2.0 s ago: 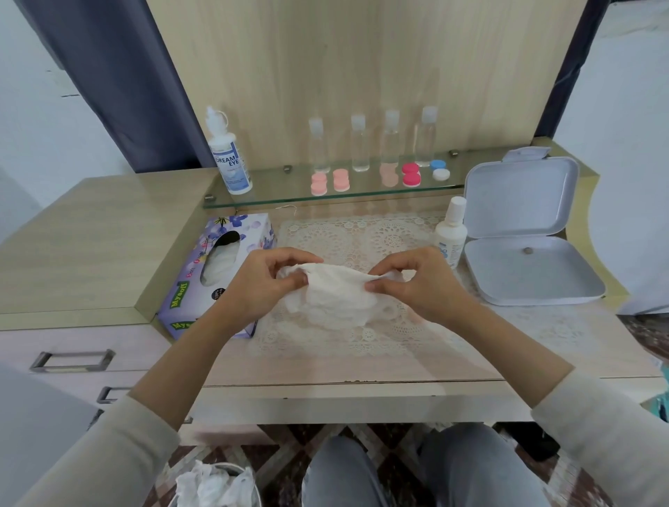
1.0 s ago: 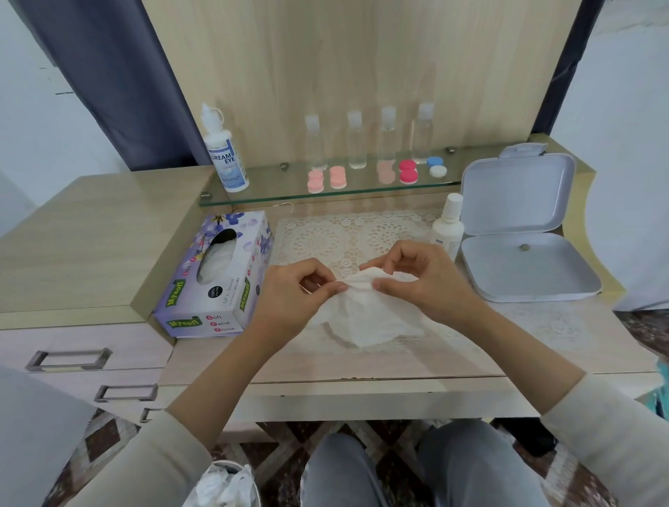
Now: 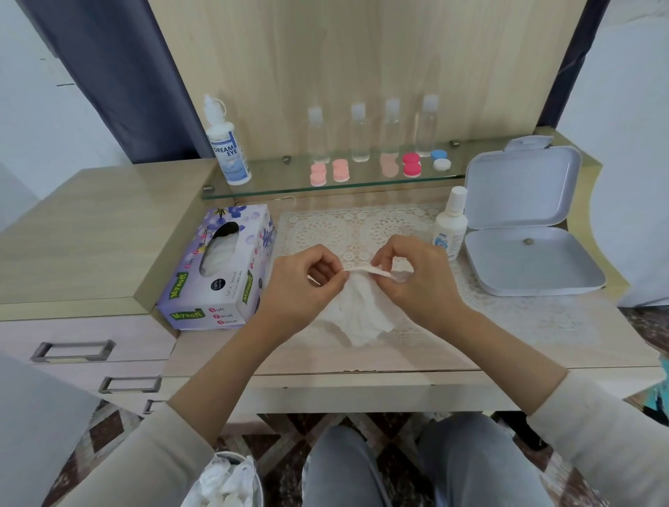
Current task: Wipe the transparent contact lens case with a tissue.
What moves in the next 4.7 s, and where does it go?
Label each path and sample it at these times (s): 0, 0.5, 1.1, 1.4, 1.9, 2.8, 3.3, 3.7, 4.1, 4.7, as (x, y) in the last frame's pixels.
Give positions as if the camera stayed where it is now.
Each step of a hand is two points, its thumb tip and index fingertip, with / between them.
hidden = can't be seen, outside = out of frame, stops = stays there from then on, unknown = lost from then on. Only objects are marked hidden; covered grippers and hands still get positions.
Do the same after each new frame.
white tissue: (358, 306) (356, 312) (349, 301) (329, 306) (355, 322) (366, 308) (366, 307) (365, 311) stops
left hand: (346, 273)/(343, 275) (349, 271)/(350, 268) (355, 291)/(355, 274) (336, 288)/(338, 275) (365, 303)/(367, 297) (367, 310)/(371, 306) (364, 309)/(373, 301) (367, 310)/(367, 305) stops
right hand: (374, 272)/(382, 270) (362, 288)/(351, 285) (368, 280)/(375, 277) (391, 291)/(384, 270) (388, 307)/(379, 292) (388, 314)/(383, 294) stops

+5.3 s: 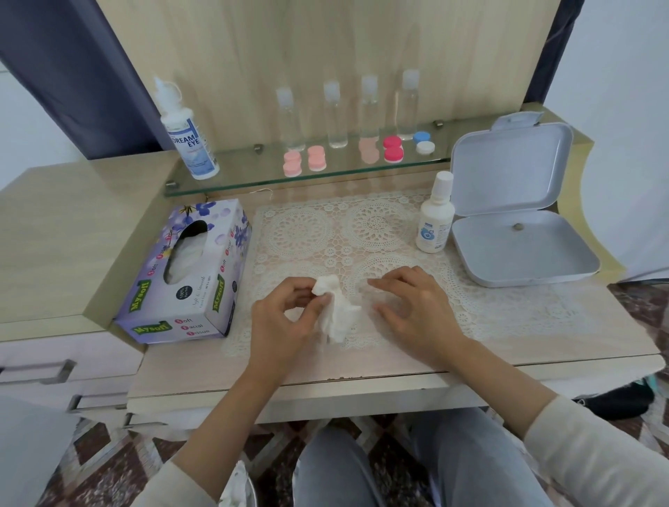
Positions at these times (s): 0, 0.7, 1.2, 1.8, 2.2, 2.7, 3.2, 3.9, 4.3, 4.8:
white tissue: (336, 308) (424, 307) (416, 328) (389, 298) (379, 300) (379, 301) (380, 303) (380, 306) (380, 306) (395, 299)
transparent contact lens case: (364, 290) (364, 290) (364, 290) (364, 290) (364, 290) (364, 290) (364, 290) (364, 290) (364, 290) (354, 301)
left hand: (328, 295)/(323, 285) (344, 296)/(341, 279) (363, 313)/(356, 290) (358, 315)/(352, 294) (359, 316)/(351, 297) (358, 316)/(350, 299) (358, 315)/(350, 299) (358, 315)/(350, 299) (357, 315)/(349, 299) (358, 295)/(354, 282)
right hand: (371, 301)/(369, 281) (421, 273)/(434, 271) (405, 294)/(411, 294) (390, 300)/(383, 295) (374, 310)/(372, 306) (375, 308)/(372, 313) (375, 305)/(369, 307) (378, 303)/(374, 309) (381, 304)/(375, 310) (389, 289)/(388, 289)

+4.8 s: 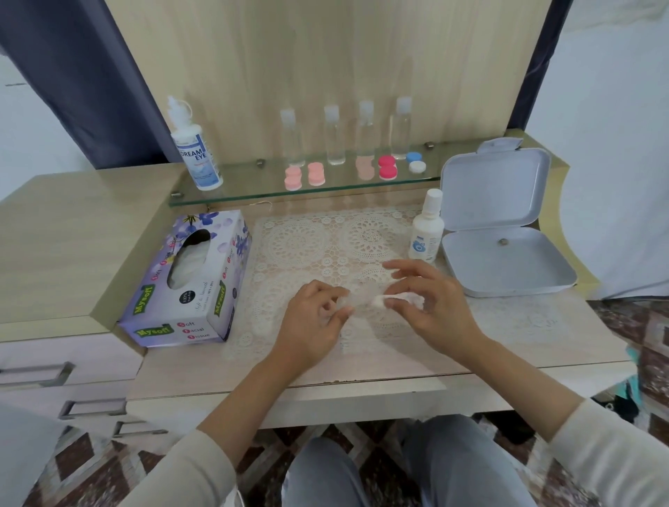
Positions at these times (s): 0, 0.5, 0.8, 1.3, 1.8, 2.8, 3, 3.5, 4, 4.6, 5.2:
white tissue: (389, 305) (386, 317) (377, 321) (348, 334) (347, 341) (340, 342) (348, 337) (382, 332) (395, 331) (394, 333) (387, 321)
transparent contact lens case: (352, 300) (357, 296) (368, 294) (385, 290) (372, 297) (364, 291) (360, 286) (346, 287) (356, 293) stops
left hand: (353, 302)/(350, 289) (355, 285)/(363, 301) (365, 301)/(349, 284) (346, 295)/(347, 298) (360, 302)/(365, 293) (363, 304)/(360, 281) (362, 294)/(357, 274) (345, 280)/(348, 265) (354, 291)/(356, 276) stops
right hand: (383, 296)/(382, 297) (366, 305)/(366, 299) (367, 295)/(366, 289) (383, 288)/(388, 275) (372, 297)/(372, 290) (371, 289)/(373, 284) (367, 291)/(368, 282) (381, 304)/(394, 301) (369, 296)/(387, 292) (369, 298)/(372, 286) (363, 283)/(381, 290)

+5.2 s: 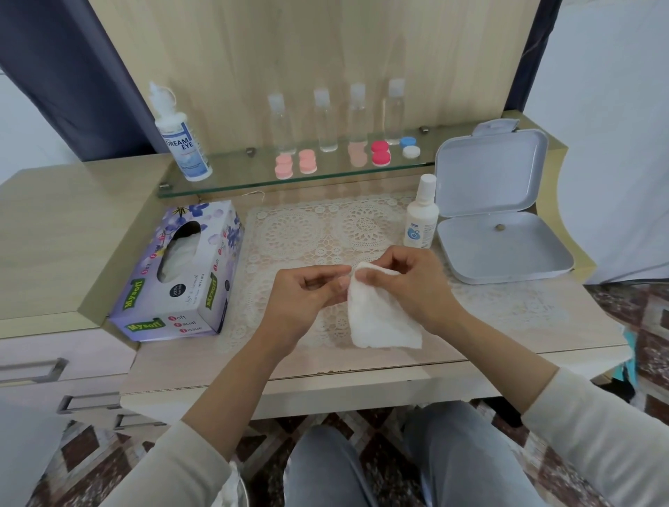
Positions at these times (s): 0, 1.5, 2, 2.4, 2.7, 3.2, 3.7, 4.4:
white tissue: (380, 310) (393, 293) (307, 356) outside outside outside outside outside
left hand: (348, 280)/(352, 265) (359, 294)/(346, 275) (265, 327)/(267, 317) outside/(94, 501) outside outside outside outside
right hand: (356, 273)/(374, 279) (412, 271)/(406, 264) (342, 306)/(333, 310) (175, 430)/(158, 444) (141, 506)/outside outside outside/(168, 493) (122, 505)/(131, 476)

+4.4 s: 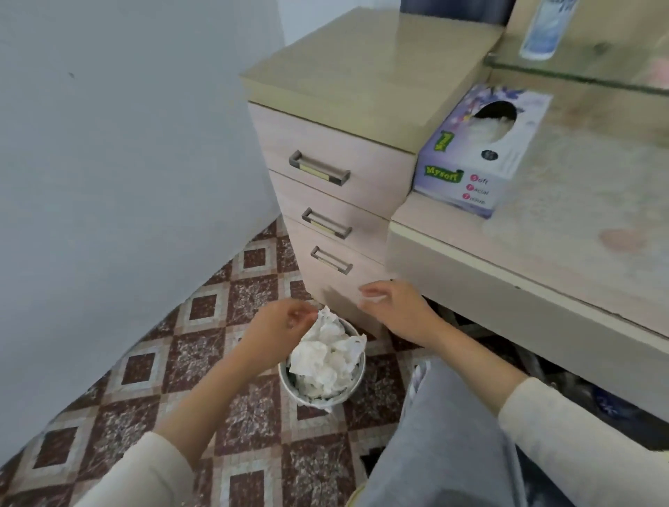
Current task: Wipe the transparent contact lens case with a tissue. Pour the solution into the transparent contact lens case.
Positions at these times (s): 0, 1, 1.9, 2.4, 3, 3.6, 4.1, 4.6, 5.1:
white bottle cap: outside outside outside outside outside outside outside (619, 204) (578, 207)
left hand: (316, 309)/(320, 307) (617, 248)/(608, 208) (644, 257)/(605, 214) (635, 245)/(600, 219) outside outside outside outside/(650, 210) (654, 263)/(654, 241)
right hand: (354, 299)/(356, 285) outside outside outside outside outside outside outside outside

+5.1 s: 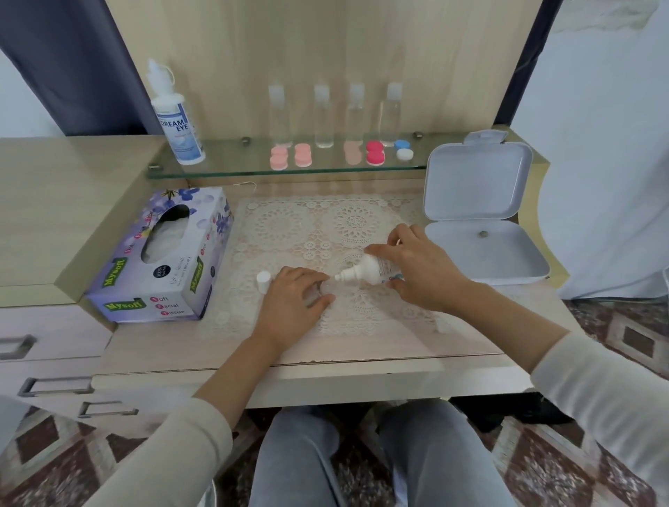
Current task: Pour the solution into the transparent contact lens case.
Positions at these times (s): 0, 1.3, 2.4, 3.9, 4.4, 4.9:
small white solution bottle: (376, 269) (362, 258) (389, 259) (406, 271) (386, 283) (385, 284)
white bottle cap: (263, 280) (263, 280) (263, 280) (263, 280) (261, 287) (389, 229)
left hand: (331, 296)/(326, 279) (332, 296)/(328, 278) (333, 296)/(328, 277) (333, 287)/(321, 265) (263, 284)/(270, 268) (395, 237)/(398, 213)
right hand: (385, 275)/(361, 240) (369, 257)/(341, 235) (393, 269)/(371, 237) (398, 284)/(408, 254) (378, 293)/(396, 252) (378, 295)/(394, 255)

